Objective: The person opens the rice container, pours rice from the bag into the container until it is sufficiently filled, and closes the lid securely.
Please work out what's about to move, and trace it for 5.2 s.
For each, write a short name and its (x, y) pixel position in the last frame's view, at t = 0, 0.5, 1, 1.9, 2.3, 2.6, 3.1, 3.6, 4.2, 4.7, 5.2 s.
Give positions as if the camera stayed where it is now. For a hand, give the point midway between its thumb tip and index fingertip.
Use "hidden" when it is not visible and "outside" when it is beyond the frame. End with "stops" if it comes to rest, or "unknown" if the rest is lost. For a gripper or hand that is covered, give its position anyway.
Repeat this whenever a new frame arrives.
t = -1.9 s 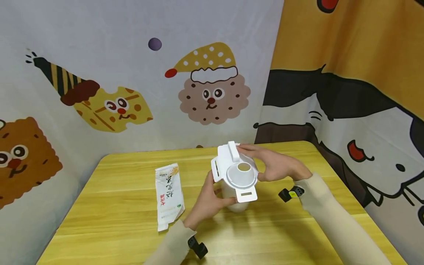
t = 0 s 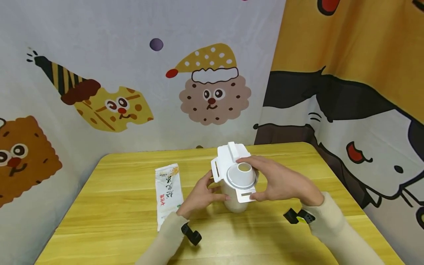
left hand: (228, 182) (228, 182) (228, 183) (228, 182) (224, 178) (222, 173) (224, 170) (224, 171) (224, 174) (221, 170) (222, 170)
right hand: (245, 181) (243, 181) (242, 181) (242, 180) (240, 177) (240, 175) (240, 175) (242, 175) (249, 174) stops

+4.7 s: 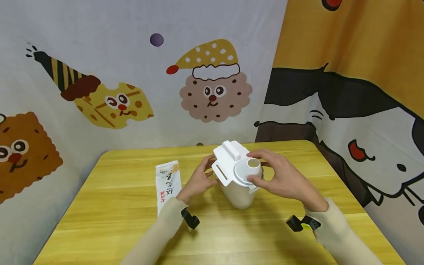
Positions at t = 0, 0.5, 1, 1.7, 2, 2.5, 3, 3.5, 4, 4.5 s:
left hand: (221, 168) (222, 168) (223, 170) (220, 167) (221, 168) (222, 172) (222, 176) (219, 165) (222, 164) (223, 166)
right hand: (248, 169) (249, 170) (252, 167) (254, 162) (254, 163) (256, 160) (256, 157) (256, 157) (257, 157) (258, 154)

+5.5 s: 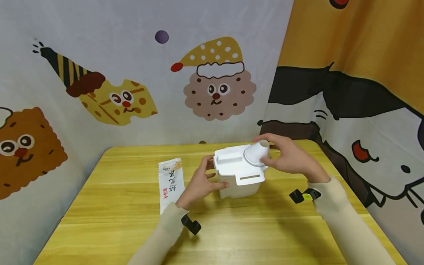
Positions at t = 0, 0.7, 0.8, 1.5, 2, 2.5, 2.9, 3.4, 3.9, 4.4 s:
right hand: (259, 151) (248, 164) (246, 165) (238, 171) stops

